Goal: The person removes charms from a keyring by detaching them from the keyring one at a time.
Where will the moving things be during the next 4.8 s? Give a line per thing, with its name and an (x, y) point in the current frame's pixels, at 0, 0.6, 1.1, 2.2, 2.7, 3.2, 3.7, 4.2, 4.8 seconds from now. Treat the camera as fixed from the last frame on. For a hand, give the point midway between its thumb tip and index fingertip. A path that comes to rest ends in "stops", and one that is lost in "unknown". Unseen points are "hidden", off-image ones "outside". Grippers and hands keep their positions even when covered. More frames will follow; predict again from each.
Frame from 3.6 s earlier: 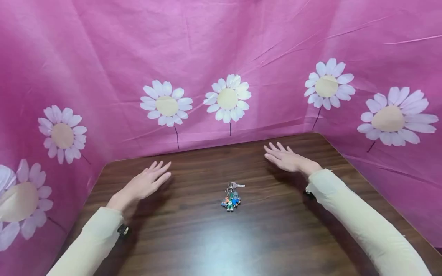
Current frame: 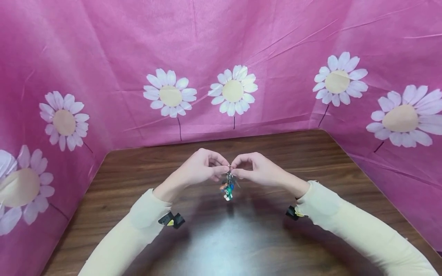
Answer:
orange and blue figure charm: (223, 187) (222, 186) (224, 184) hidden (219, 198) (209, 194) (215, 191) (214, 191) (215, 195)
left hand: (233, 171) (229, 168) (226, 166) (234, 186) (231, 186) (228, 185) (226, 179) stops

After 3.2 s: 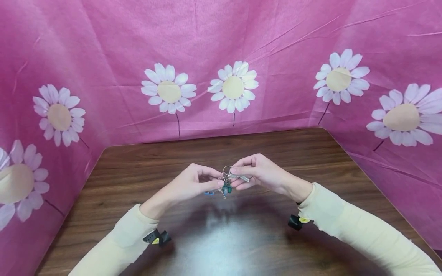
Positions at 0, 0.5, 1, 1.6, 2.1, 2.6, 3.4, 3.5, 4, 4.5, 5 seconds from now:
keyring with silver key and green and blue charms: (227, 182) (227, 182) (227, 179) (226, 182) (225, 189) (227, 197) (228, 194) (228, 192) (228, 193) (227, 189) (226, 189)
orange and blue figure charm: (209, 192) (215, 189) (214, 190) (215, 193) (212, 197) (212, 201) (213, 198) stops
right hand: (233, 174) (233, 175) (233, 172) (231, 179) (232, 184) (233, 190) (235, 188) (235, 187) (234, 184) stops

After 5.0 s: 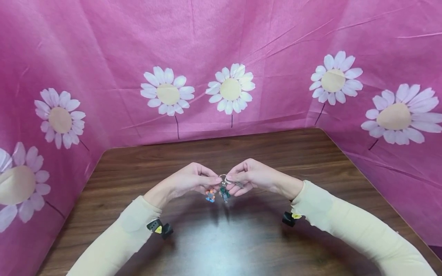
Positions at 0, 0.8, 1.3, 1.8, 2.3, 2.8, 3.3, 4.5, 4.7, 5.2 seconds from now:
keyring with silver key and green and blue charms: (224, 188) (226, 194) (227, 198) (226, 195) (229, 199) (225, 190) (227, 194) (227, 194) (227, 196) (228, 197)
left hand: (225, 185) (227, 189) (228, 195) (226, 192) (228, 195) (226, 185) (228, 187) stops
right hand: (231, 183) (231, 187) (231, 190) (233, 191) (234, 192) (230, 183) (232, 182) (234, 188) stops

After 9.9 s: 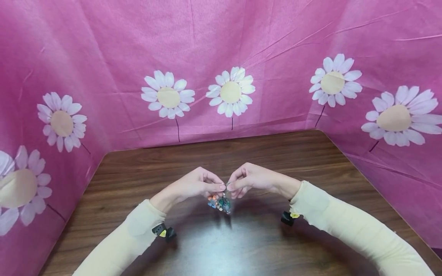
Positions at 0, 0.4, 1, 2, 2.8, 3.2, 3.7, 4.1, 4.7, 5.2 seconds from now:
keyring with silver key and green and blue charms: (225, 199) (226, 195) (225, 191) (227, 196) (227, 190) (226, 190) (226, 197) (227, 201) (224, 194) (222, 199)
right hand: (232, 192) (233, 189) (231, 187) (233, 191) (232, 182) (232, 185) (232, 192) (233, 196) (232, 187) (232, 191)

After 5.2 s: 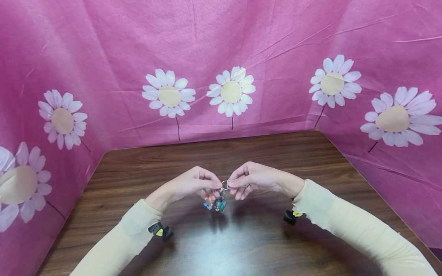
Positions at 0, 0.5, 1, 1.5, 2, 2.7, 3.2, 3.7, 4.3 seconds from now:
keyring with silver key and green and blue charms: (222, 197) (224, 192) (228, 182) (232, 185) (238, 184) (234, 191) stops
orange and blue figure charm: (209, 202) (208, 202) (208, 200) (202, 201) (184, 207) (162, 188) (158, 184) stops
left hand: (226, 190) (226, 192) (225, 192) (217, 192) (193, 197) (162, 180) (155, 177) stops
right hand: (232, 190) (233, 187) (236, 179) (239, 182) (245, 180) (244, 184) stops

